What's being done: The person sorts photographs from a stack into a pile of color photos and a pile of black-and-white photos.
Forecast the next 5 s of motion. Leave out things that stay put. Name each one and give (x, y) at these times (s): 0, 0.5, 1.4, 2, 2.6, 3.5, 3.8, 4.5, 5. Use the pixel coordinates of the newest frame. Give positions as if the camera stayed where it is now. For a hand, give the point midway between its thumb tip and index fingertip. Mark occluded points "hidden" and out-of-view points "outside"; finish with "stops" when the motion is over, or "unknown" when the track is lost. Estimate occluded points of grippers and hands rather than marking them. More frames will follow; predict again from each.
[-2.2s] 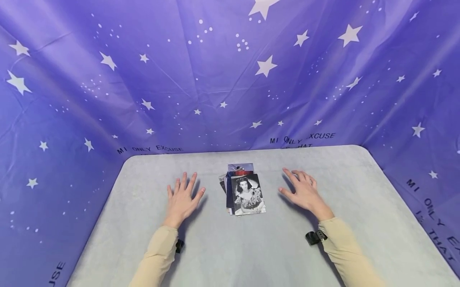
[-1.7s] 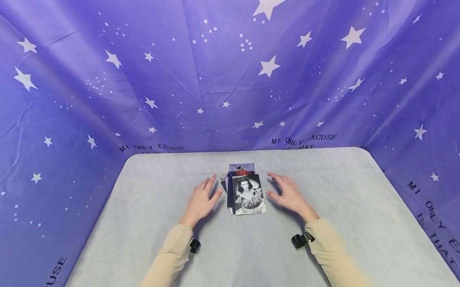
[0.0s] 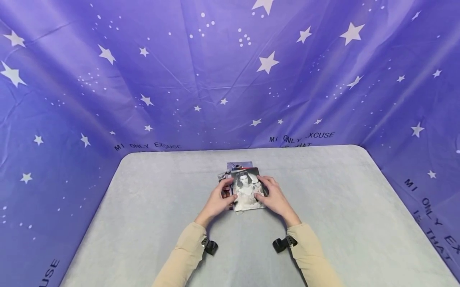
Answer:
black-and-white portrait photo of a woman: (247, 190) (248, 187) (258, 185) (274, 185) (291, 186) (300, 188) stops
left hand: (238, 188) (237, 186) (248, 183) (264, 181) (281, 182) (290, 187) (290, 187) (289, 186) (269, 178)
right hand: (260, 186) (262, 186) (273, 182) (288, 182) (305, 184) (314, 186) (312, 186) (315, 185) (306, 186)

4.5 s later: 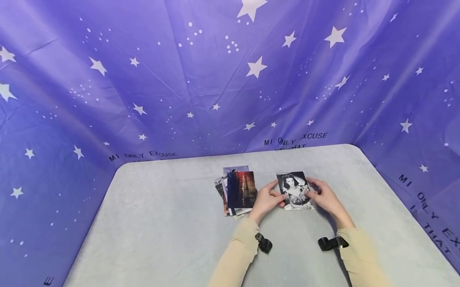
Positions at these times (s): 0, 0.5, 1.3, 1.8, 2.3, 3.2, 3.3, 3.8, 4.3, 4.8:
color photo of a sunset cityscape: (242, 190) (242, 190) (239, 193) (240, 191) (240, 189) (239, 192) (238, 192) (236, 192) (230, 193) (221, 192)
left hand: (285, 188) (265, 180) (233, 184) (226, 185) (226, 187) (227, 190) (227, 190) (225, 192) (223, 192) (214, 191)
right hand: (311, 185) (302, 187) (275, 190) (268, 190) (261, 188) (257, 190) (257, 191) (252, 189) (245, 189) (236, 189)

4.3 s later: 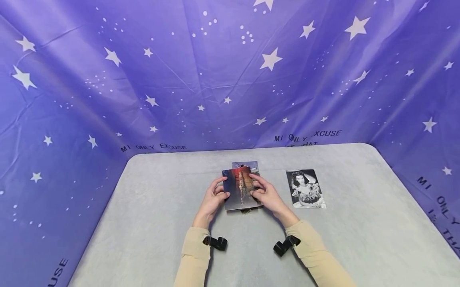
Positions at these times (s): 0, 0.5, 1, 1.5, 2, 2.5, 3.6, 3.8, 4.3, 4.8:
color photo of a sunset cityscape: (239, 188) (232, 187) (221, 188) (209, 189) (198, 190) (196, 192) stops
left hand: (231, 187) (223, 186) (212, 186) (199, 188) (191, 188) (189, 190) (177, 194) (177, 193) (187, 190) (199, 188)
right hand: (254, 185) (245, 184) (235, 185) (221, 186) (211, 188) (208, 190) (207, 193) (208, 192) (213, 189) (222, 188)

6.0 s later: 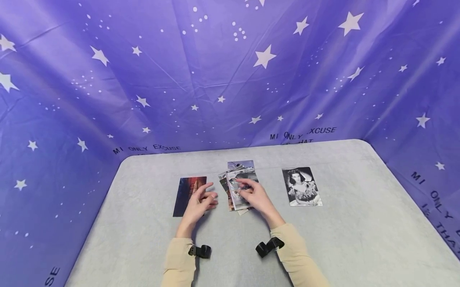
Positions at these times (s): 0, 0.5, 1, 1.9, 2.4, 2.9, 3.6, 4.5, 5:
black-and-white scene photo: (245, 188) (245, 188) (245, 188) (245, 189) (250, 187) (255, 188) (267, 187) (287, 189) (298, 188)
left hand: (216, 191) (226, 188) (230, 189) (230, 187) (236, 187) (243, 187) (256, 186) (276, 186) (290, 186)
right hand: (241, 187) (254, 183) (262, 183) (261, 184) (264, 184) (269, 183) (281, 183) (302, 184) (314, 183)

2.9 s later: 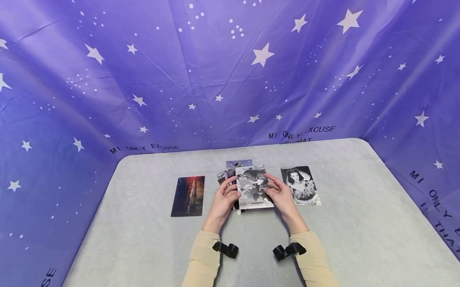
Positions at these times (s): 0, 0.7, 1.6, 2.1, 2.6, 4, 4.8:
black-and-white scene photo: (254, 187) (265, 186) (286, 188) (297, 188) stops
left hand: (242, 187) (254, 185) (275, 186) (288, 186) (292, 186) (283, 185) (264, 187)
right hand: (268, 183) (280, 182) (300, 184) (313, 182) (314, 181) (313, 179) (296, 183)

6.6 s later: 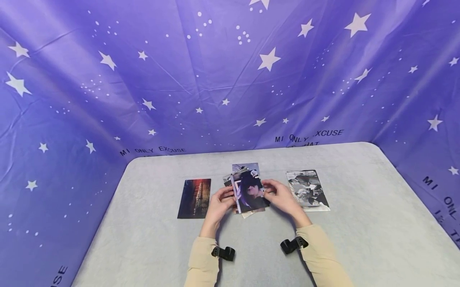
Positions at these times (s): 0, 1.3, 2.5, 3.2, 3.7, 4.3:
purple-toned color portrait photo: (249, 191) (245, 193) (233, 192) (222, 195) (214, 197) (207, 198)
left hand: (237, 196) (232, 194) (220, 195) (209, 197) (202, 199) (194, 200)
right hand: (267, 189) (262, 191) (247, 188) (237, 191) (230, 193) (223, 196)

